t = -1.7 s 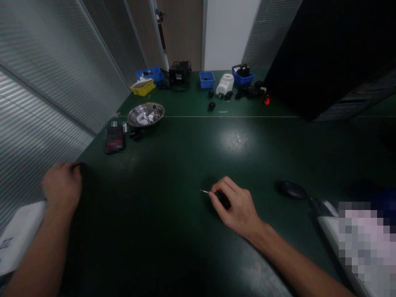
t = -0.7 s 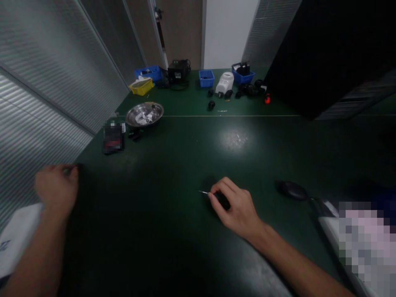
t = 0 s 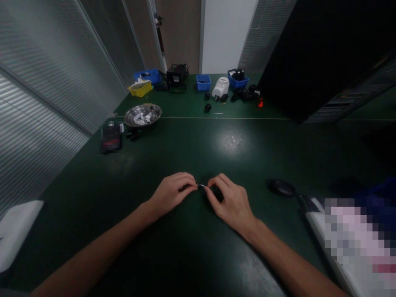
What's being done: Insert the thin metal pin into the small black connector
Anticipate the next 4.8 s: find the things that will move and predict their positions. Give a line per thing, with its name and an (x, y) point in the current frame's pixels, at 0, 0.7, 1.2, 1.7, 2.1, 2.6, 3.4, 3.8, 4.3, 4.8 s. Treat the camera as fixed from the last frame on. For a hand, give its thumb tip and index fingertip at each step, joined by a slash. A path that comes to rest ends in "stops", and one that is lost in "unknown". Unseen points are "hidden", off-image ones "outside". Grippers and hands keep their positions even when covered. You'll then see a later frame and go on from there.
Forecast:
small black connector: (198, 186) (195, 186) (195, 186) (197, 186) (191, 180) (196, 180) (128, 158) (82, 164) (85, 162) hidden
left hand: (197, 189)/(200, 189) (194, 189)/(200, 185) (195, 191)/(200, 186) (197, 190)/(201, 186) (194, 183)/(197, 179) (193, 183)/(202, 177) (125, 163)/(127, 157) (89, 165)/(86, 161) (87, 163)/(86, 161) unknown

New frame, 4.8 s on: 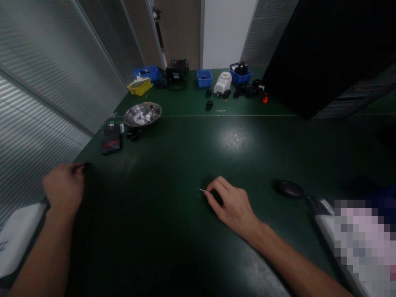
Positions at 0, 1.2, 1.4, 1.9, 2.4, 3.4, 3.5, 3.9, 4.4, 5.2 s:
small black connector: hidden (87, 165) (87, 165) (87, 166) (96, 165) (194, 189) (194, 189) (194, 189) (193, 190) (192, 192)

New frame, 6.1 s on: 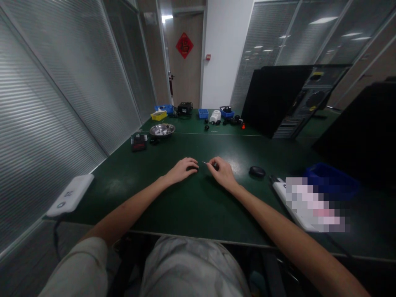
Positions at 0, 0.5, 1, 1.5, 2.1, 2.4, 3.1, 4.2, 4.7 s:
small black connector: hidden hidden (200, 165) (172, 158) (135, 155) (135, 155) hidden hidden hidden
left hand: (196, 171)/(200, 169) (185, 164)/(190, 164) (194, 168)/(202, 169) (171, 161)/(175, 158) (135, 156)/(138, 155) (135, 156)/(138, 155) (137, 157)/(136, 159) (133, 158)/(133, 155) (133, 158)/(133, 156)

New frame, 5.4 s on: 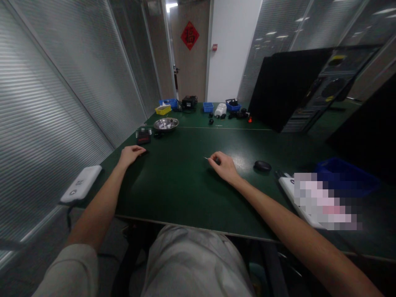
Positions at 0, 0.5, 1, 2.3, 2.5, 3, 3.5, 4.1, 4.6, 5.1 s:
thin metal pin: (206, 158) (205, 170) (205, 175) (203, 175) (201, 176) (199, 175) (200, 174) (204, 171) stops
small black connector: (145, 151) (198, 174) (198, 175) (197, 175) (197, 174) (197, 172) (195, 170) (178, 158) (126, 152) (125, 152)
left hand: (147, 151)/(145, 150) (199, 178)/(201, 174) (199, 178)/(201, 175) (198, 176)/(199, 174) (198, 177)/(200, 175) (197, 173)/(198, 171) (195, 173)/(199, 169) (177, 163)/(181, 159) (126, 154)/(127, 150) (125, 153)/(126, 150)
right hand: (209, 159)/(211, 162) (209, 172)/(211, 173) (209, 177)/(210, 177) (206, 177)/(207, 176) (204, 178)/(205, 177) (202, 177)/(203, 175) (205, 175)/(206, 175) stops

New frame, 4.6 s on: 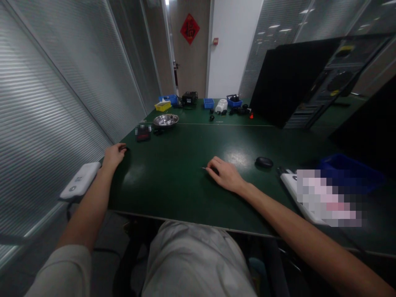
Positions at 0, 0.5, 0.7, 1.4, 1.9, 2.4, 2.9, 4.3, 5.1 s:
small black connector: (126, 148) (125, 148) (125, 148) (123, 148) (125, 149) (133, 149) (199, 171) (197, 171) (197, 167)
left hand: (126, 150)/(127, 147) (125, 149)/(125, 147) (125, 149)/(126, 147) (124, 149)/(126, 147) (124, 149)/(125, 148) (132, 150)/(133, 149) (200, 172)/(201, 170) (199, 172)/(201, 170) (198, 168)/(199, 166)

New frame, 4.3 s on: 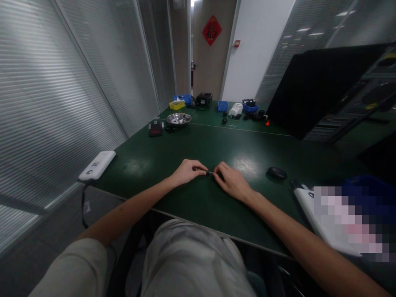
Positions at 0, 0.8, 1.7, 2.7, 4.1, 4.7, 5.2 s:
small black connector: (205, 172) (205, 168) (206, 167) (137, 143) (138, 143) (207, 172) (207, 172)
left hand: (206, 173)/(208, 171) (206, 169)/(207, 167) (206, 171)/(209, 168) (138, 143)/(139, 142) (137, 144)/(138, 144) (208, 176)/(208, 173) (206, 174)/(208, 172)

